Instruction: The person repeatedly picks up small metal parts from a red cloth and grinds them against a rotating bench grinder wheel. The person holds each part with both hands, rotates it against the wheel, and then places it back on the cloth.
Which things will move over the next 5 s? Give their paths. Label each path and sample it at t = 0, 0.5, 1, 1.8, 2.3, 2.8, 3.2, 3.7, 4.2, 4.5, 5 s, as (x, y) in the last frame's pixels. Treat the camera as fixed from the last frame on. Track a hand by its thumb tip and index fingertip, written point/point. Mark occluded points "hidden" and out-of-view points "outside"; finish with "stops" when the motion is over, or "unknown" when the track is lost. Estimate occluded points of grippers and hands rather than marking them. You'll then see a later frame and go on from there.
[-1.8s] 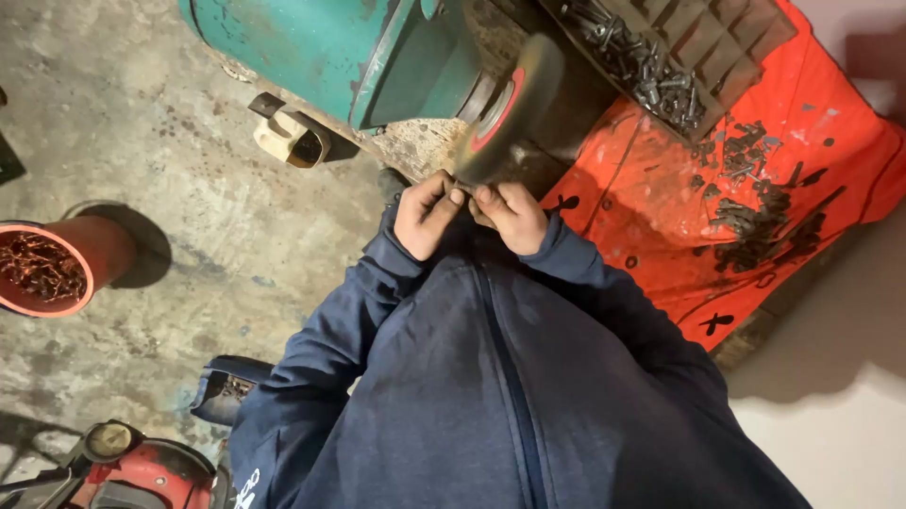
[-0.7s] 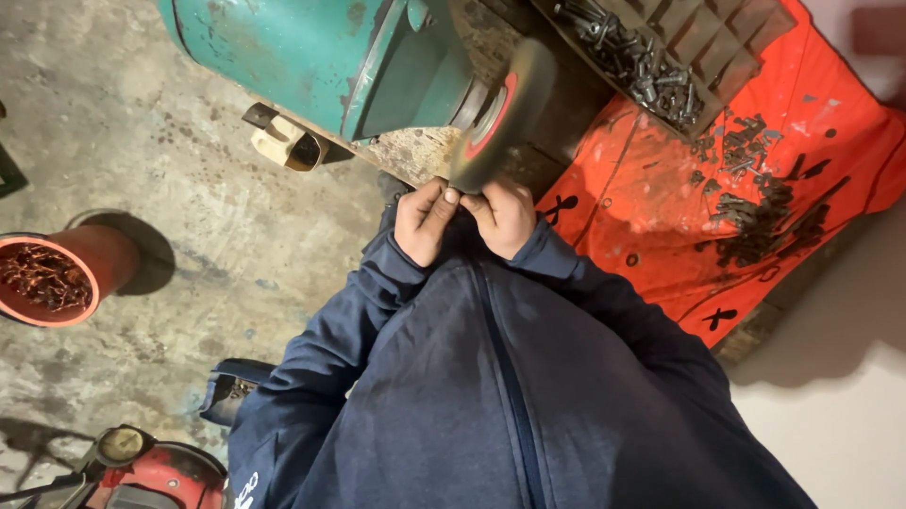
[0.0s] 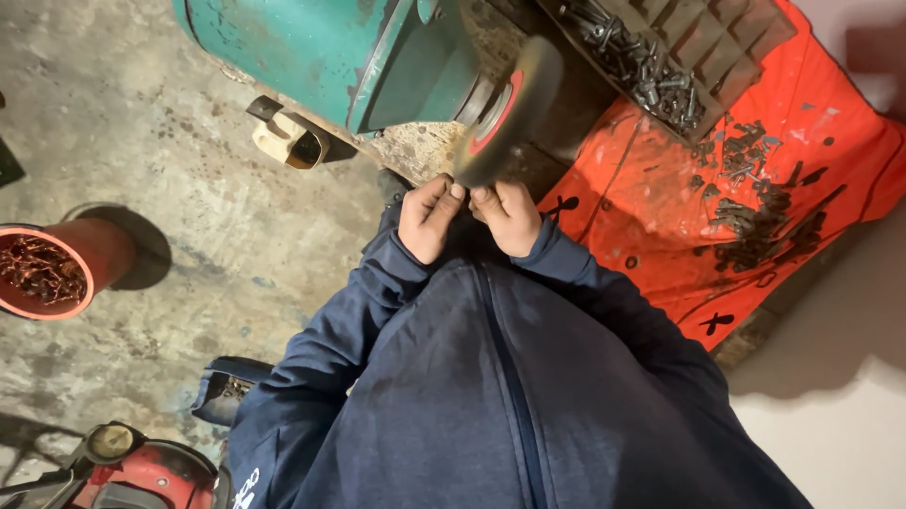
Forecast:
left hand: (458, 188)/(458, 207) (458, 195)/(459, 207) (459, 192)/(454, 204) (461, 190)/(465, 208) (460, 196)/(456, 205) (458, 189)/(467, 203) (456, 189)/(459, 209) (459, 188)/(476, 205) (460, 189)/(464, 210) (461, 193)/(459, 189) (464, 189)/(462, 195)
right hand: (475, 189)/(471, 202) (475, 193)/(478, 217) (465, 196)/(474, 180) (474, 191)/(470, 184) (473, 198)/(470, 191) (466, 197)/(475, 174) (469, 191)/(473, 175) (471, 190)/(475, 176) (470, 196)/(480, 176) (470, 198)/(477, 177) (473, 185)/(476, 170)

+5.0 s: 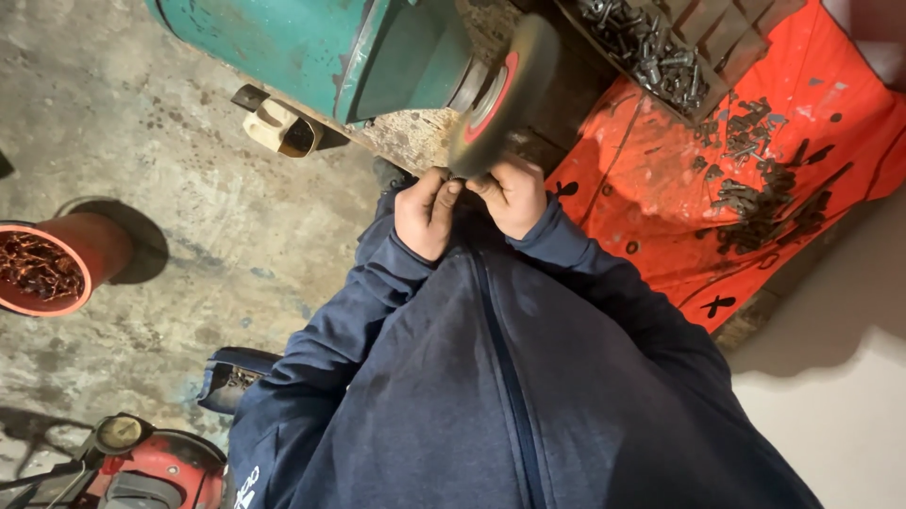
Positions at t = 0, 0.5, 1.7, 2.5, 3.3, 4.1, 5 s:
left hand: (457, 181)/(455, 187) (452, 179)/(461, 200) (454, 184)/(454, 186) (452, 182)/(459, 197) (455, 192)/(452, 184) (453, 197)/(448, 206) (444, 183)/(462, 174)
right hand: (465, 177)/(469, 161) (464, 175)/(471, 160) (462, 176)/(467, 163) (464, 178)/(468, 164) (461, 181)/(468, 162) (465, 193)/(471, 176) (462, 187)/(445, 187)

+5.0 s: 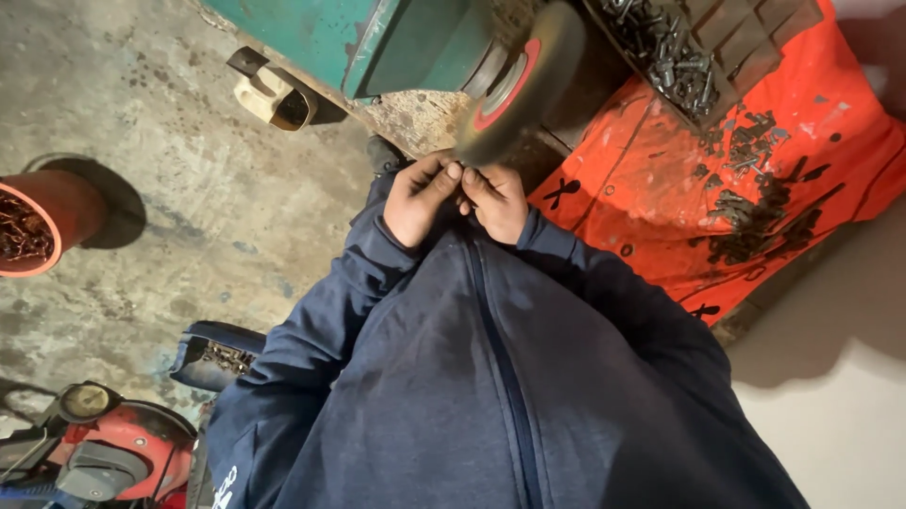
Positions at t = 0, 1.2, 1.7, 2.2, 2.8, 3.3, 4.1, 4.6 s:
short metal bolt: (462, 165) (458, 184) (464, 172) (470, 169) stops
left hand: (452, 169)/(471, 160) (449, 189)/(450, 165) (451, 179)/(453, 162) (458, 179)/(459, 160) (463, 173)/(456, 169) (463, 176)/(463, 177) (466, 169)/(455, 179) (464, 181)/(459, 174)
right hand: (468, 173)/(450, 172) (455, 191)/(462, 168) (464, 179)/(464, 168) (474, 174)/(475, 158) (474, 169)/(470, 163) (483, 166)/(479, 185) (491, 160)/(491, 182) (489, 161)/(493, 190)

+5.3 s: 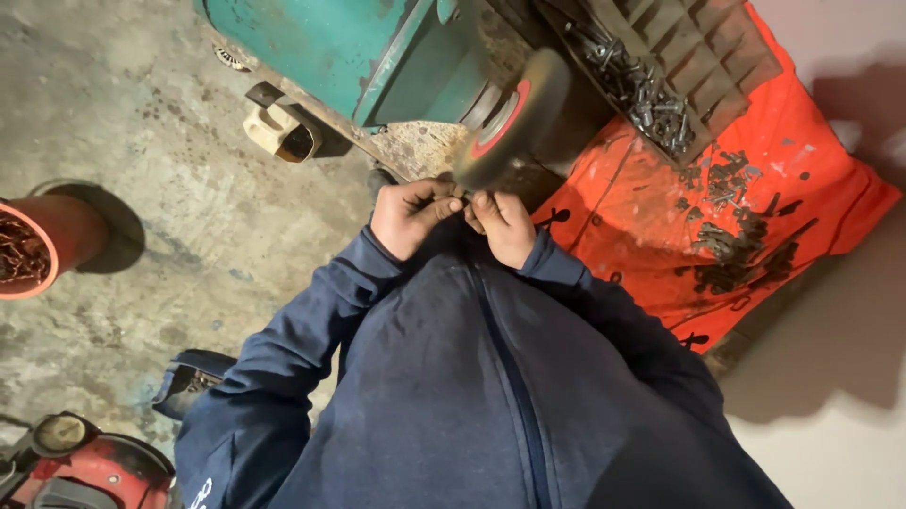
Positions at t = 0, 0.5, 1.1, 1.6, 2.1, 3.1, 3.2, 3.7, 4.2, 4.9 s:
short metal bolt: (466, 197) (464, 195) (462, 191) (463, 189) (463, 190) (460, 192) (458, 190) (455, 185) (450, 184) (481, 213)
left hand: (454, 203)/(457, 193) (458, 200)/(458, 201) (453, 200)/(453, 197) (454, 197)/(457, 186) (454, 198)/(456, 195) (450, 194)/(451, 189) (447, 193)/(448, 188) (446, 187)/(444, 188) (443, 188)/(443, 186) (473, 229)/(470, 224)
right hand: (477, 195)/(471, 219) (480, 192)/(470, 212) (465, 197)/(465, 181) (468, 194)/(465, 205) (467, 198)/(461, 198) (455, 201)/(442, 206) (451, 200)/(442, 208) (452, 195)/(439, 198) (447, 195)/(434, 192) (489, 215)/(496, 201)

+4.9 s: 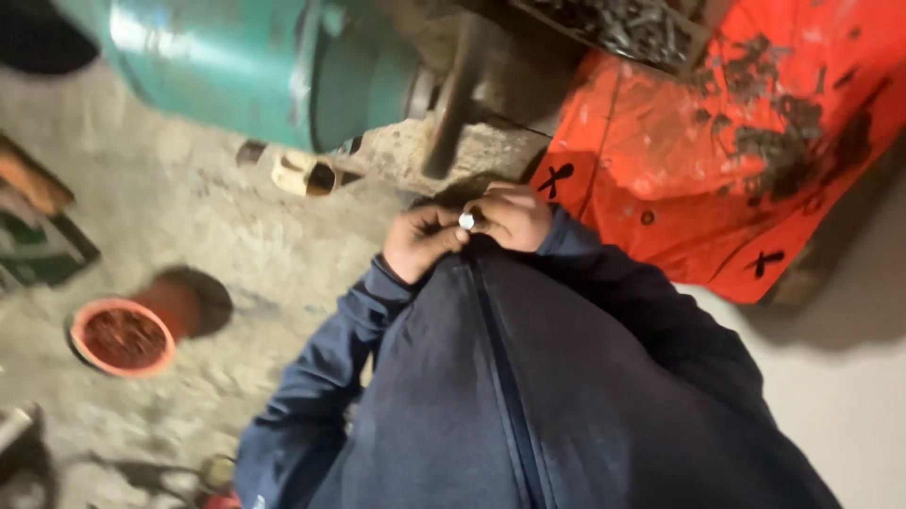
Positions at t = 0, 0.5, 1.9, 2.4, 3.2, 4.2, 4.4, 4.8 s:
long bolt with washer: hidden hidden hidden hidden hidden (469, 242) (450, 228) (430, 210)
left hand: (463, 237)/(461, 233) (484, 240)/(474, 251) (550, 265)/(539, 264) (546, 269)/(538, 271) (554, 264)/(550, 263) (443, 256)/(444, 245) (420, 247)/(419, 233) (398, 224)/(401, 219)
right hand: (472, 220)/(476, 204) (603, 42)/(616, 27) (676, 162)/(679, 149) (678, 164)/(670, 161) (643, 182)/(650, 175) (502, 228)/(484, 229) (479, 216)/(462, 229) (462, 203)/(452, 217)

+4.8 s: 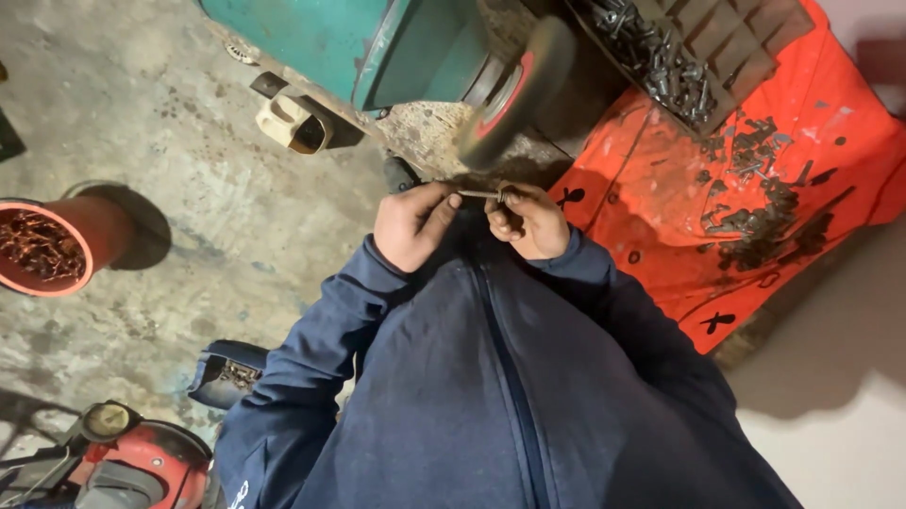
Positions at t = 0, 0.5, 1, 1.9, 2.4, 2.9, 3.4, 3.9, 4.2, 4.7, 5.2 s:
long bolt with washer: (484, 194) (477, 170) (476, 168) (458, 171) (456, 170) (449, 178) (455, 168) (465, 165) (450, 165) (445, 164) (466, 169)
left hand: (457, 201)/(458, 197) (450, 175)/(462, 189) (449, 174)/(458, 186) (429, 173)/(443, 184) (425, 171)/(439, 180) (425, 180)/(433, 188) (429, 177)/(434, 169) (443, 168)/(445, 176) (428, 169)/(435, 172) (423, 166)/(428, 170) (444, 170)/(442, 186)
right hand: (513, 194)/(496, 206) (509, 170)/(490, 169) (505, 170)/(493, 191) (486, 164)/(471, 179) (480, 166)/(470, 177) (480, 180)/(459, 193) (472, 171)/(475, 169) (483, 163)/(485, 158) (465, 163)/(465, 153) (465, 165)/(465, 154) (485, 173)/(490, 159)

